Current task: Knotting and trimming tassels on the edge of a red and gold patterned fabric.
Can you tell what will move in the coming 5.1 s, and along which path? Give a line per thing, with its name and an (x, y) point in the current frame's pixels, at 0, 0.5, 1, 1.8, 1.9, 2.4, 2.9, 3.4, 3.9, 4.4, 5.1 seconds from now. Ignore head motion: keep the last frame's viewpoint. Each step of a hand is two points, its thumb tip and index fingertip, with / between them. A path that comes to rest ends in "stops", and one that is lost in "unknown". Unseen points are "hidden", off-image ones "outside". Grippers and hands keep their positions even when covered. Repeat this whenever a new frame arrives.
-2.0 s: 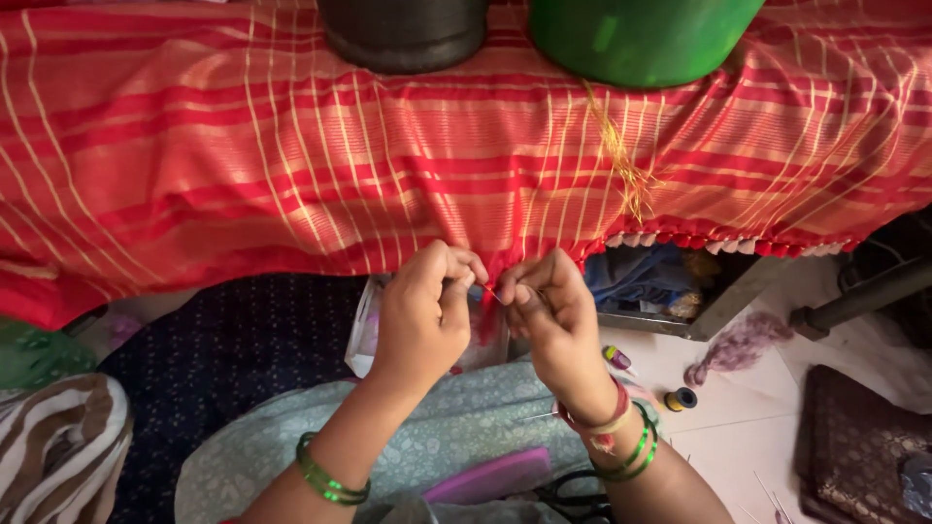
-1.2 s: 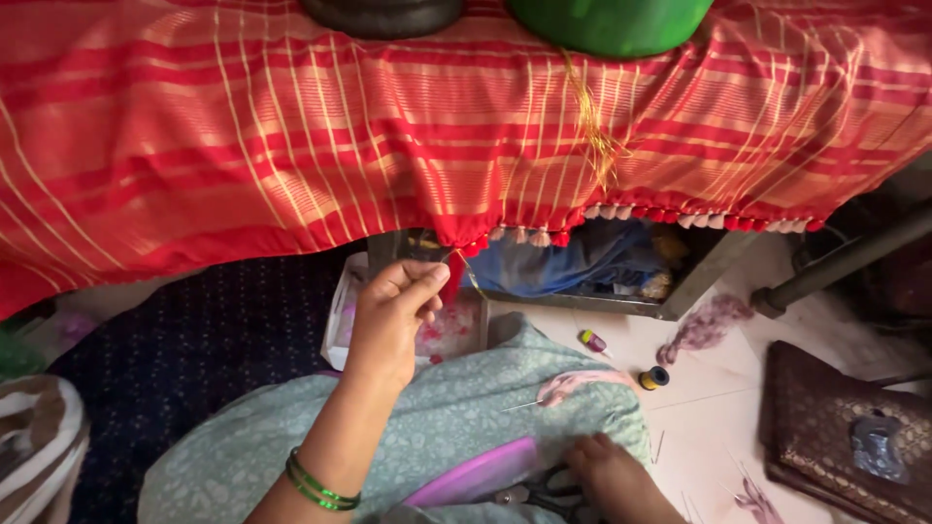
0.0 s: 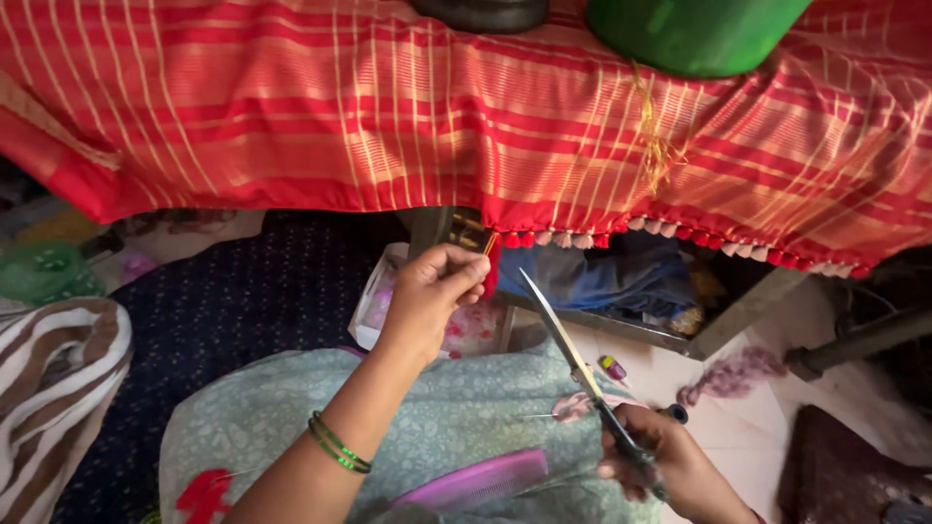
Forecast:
black-handled scissors: (600, 402) (595, 368) (597, 359) (602, 285) (603, 282) (596, 308) (587, 499) (567, 491) (567, 491) (549, 494) (643, 461)
red thread bundle with needle: (491, 269) (475, 252) (469, 270) (472, 282) (473, 280) (472, 308) (485, 375) (483, 323) (597, 389) stops
left hand: (476, 263)/(477, 263) (464, 239)/(459, 245) (456, 236)/(461, 224) (480, 246)/(493, 251) (481, 248)/(493, 254) (480, 274)/(486, 279) (503, 351)/(516, 363) (475, 285)/(488, 292) (484, 213)/(488, 215) (503, 225)/(501, 198) (501, 217)/(498, 231)
right hand: (597, 469)/(603, 445) (608, 417)/(610, 415) (608, 413)/(621, 409) (613, 335)/(628, 293) (610, 331)/(624, 284) (623, 342)/(624, 323) (608, 506)/(589, 490) (514, 360)/(504, 358) (639, 434)/(637, 434) (584, 507)/(582, 498) (658, 510)/(648, 480)

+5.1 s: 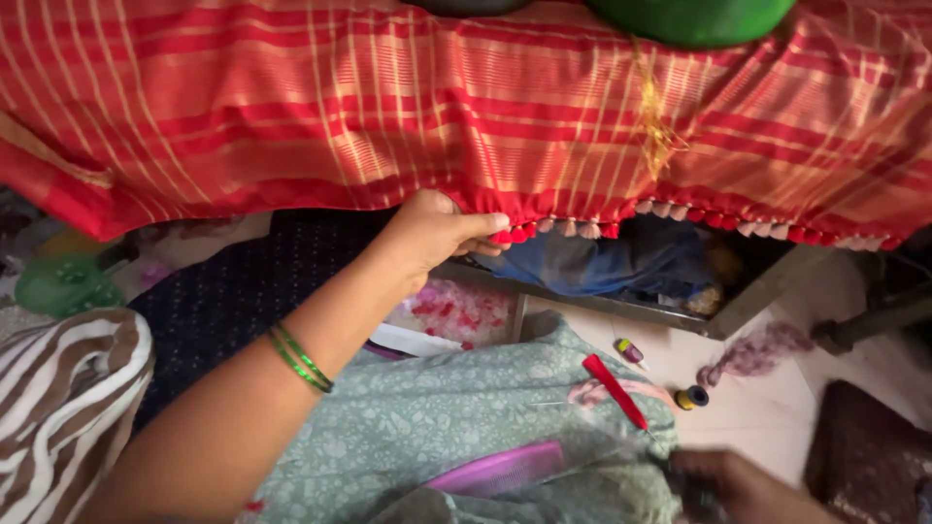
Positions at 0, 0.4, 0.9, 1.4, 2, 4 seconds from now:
black-handled scissors: (663, 466) (621, 335) (631, 333) (633, 326) (631, 452) hidden
red and gold patterned fabric: (473, 116) (483, 117) (490, 117) (488, 112) (506, 116) (380, 125)
left hand: (503, 218)/(502, 231) (507, 233)/(500, 236) (506, 228)/(502, 233) (503, 230)/(500, 233) (492, 244)/(488, 254) outside
right hand: (682, 512)/(670, 481) (635, 392)/(641, 376) (633, 390)/(645, 358) (631, 389)/(643, 349) (651, 484)/(640, 459) unknown

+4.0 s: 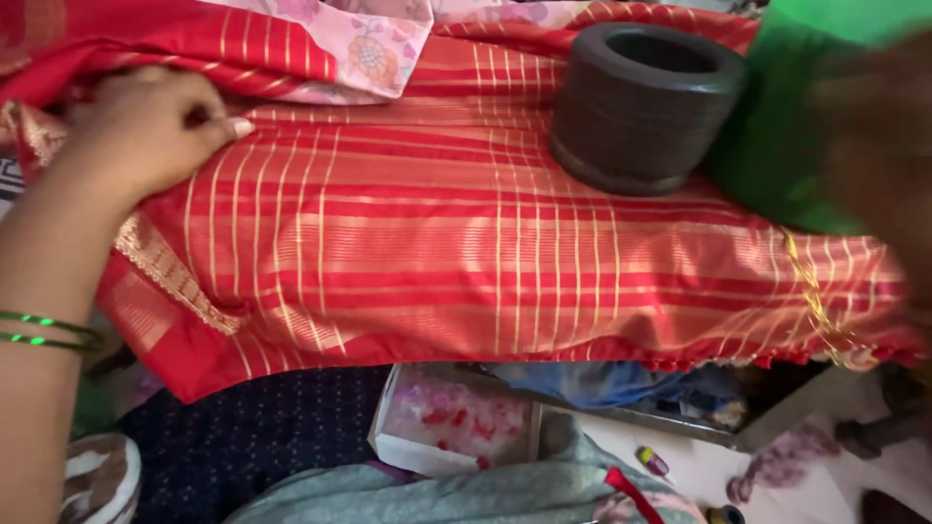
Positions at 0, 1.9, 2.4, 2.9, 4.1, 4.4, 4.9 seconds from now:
red thread bundle with needle: (633, 495) (633, 495) (633, 495) (633, 495) outside outside outside
red and gold patterned fabric: (466, 233) (567, 243) (619, 289) stops
green plastic container: hidden (811, 126) (736, 147) (664, 206) stops
bunch of gold threads: (815, 298) (742, 200) (700, 342) stops
left hand: (237, 124)/(188, 89) (680, 194)/(685, 196) (624, 263)/(652, 228) (50, 423)/(17, 444) outside outside outside

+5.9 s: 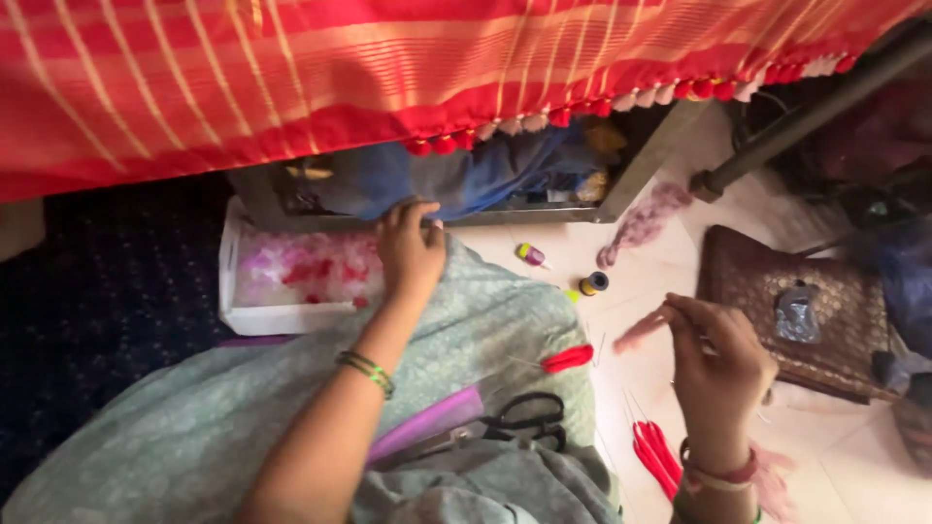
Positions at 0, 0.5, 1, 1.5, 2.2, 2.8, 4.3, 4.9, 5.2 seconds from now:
pale pink thread bundle with needle: (641, 329) (468, 344) (627, 312) (562, 359) hidden hidden (520, 231) (523, 237) (528, 257)
red and gold patterned fabric: (422, 73) (422, 73) (422, 73) (379, 35) (387, 78) (373, 79) (411, 81) (412, 84) (419, 82)
left hand: (459, 239)/(450, 222) (508, 351)/(509, 290) (405, 333)/(403, 331) (472, 157)/(497, 158) (454, 212)/(463, 200) (451, 198)/(470, 233) (474, 205)/(495, 218) (476, 177)/(493, 175) (485, 181)/(504, 187)
right hand: (670, 315)/(675, 305) (531, 341)/(532, 326) (747, 278)/(740, 279) (534, 279)/(535, 268) (493, 226)/(480, 232) (493, 231)/(477, 212) (548, 166)/(552, 169) (564, 142)/(577, 142) (554, 148)/(567, 151)

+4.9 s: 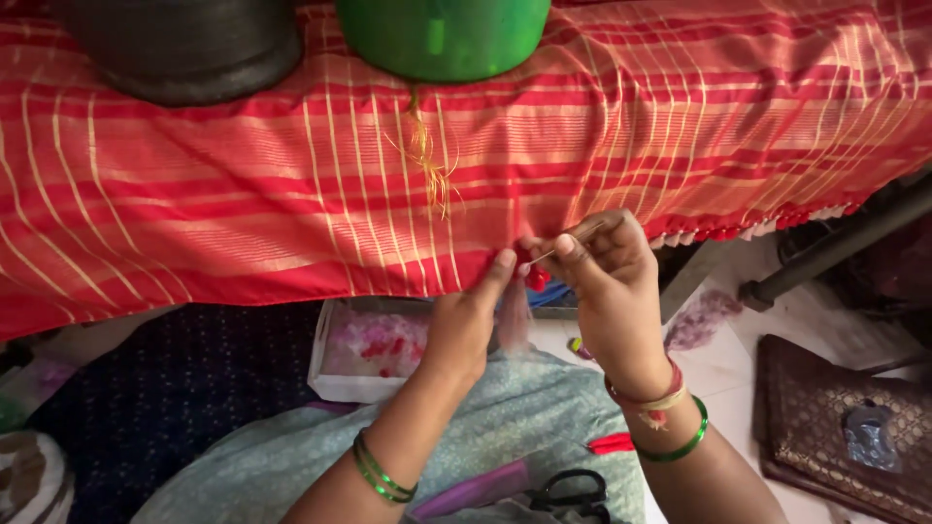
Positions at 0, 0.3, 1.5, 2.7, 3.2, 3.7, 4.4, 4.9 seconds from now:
pink plastic comb: (470, 491) (470, 491) (470, 491) (470, 491) (452, 471) (567, 275) (484, 350) (489, 303)
pale pink thread bundle with needle: (514, 309) (516, 320) (579, 334) (487, 294) (486, 303) (484, 313) (475, 293) (484, 270)
red and gold patterned fabric: (459, 182) (464, 180) (468, 167) (432, 169) (399, 195) (400, 140) (346, 188) (359, 167)
left hand: (504, 259)/(519, 257) (512, 262)/(528, 267) (511, 285)/(521, 265) (481, 267)/(479, 255) (495, 245)/(492, 261) stops
right hand: (570, 235)/(581, 235) (564, 240)/(575, 241) (783, 472)/(758, 471) (499, 295)/(497, 291) (449, 485)/(436, 473) (562, 300)/(542, 280) (451, 353)/(445, 335) (526, 321)/(501, 301)

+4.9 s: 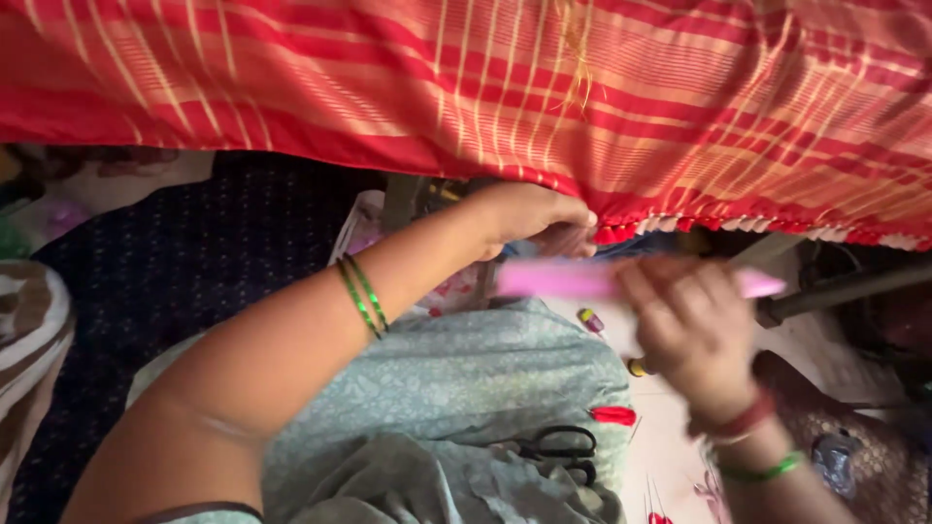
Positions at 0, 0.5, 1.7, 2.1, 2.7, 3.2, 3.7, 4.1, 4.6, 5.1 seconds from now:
pink plastic comb: (633, 279) (667, 307) (514, 437) stops
pale pink thread bundle with needle: (574, 245) (565, 271) (578, 256) (574, 300) (567, 265) (575, 293) (564, 292) (554, 291) (569, 247) (560, 329)
red and gold patterned fabric: (495, 99) (504, 95) (566, 75) stops
left hand: (596, 215)/(592, 239) (595, 229)/(591, 247) (576, 262)/(581, 262) (594, 247)/(591, 239) (580, 276)/(569, 262) (587, 242)/(592, 257) (583, 235)/(588, 240) (576, 235)/(586, 246) (562, 224)/(573, 233) (557, 243)/(572, 243)
right hand: (623, 308)/(610, 281) (643, 303)/(628, 289) (621, 248)/(599, 243) (599, 251)/(571, 262) (598, 236)/(584, 232) (600, 263)/(588, 275) (632, 143)/(620, 155) (600, 325)/(595, 324) (737, 302)/(736, 297) (562, 296)/(555, 242)

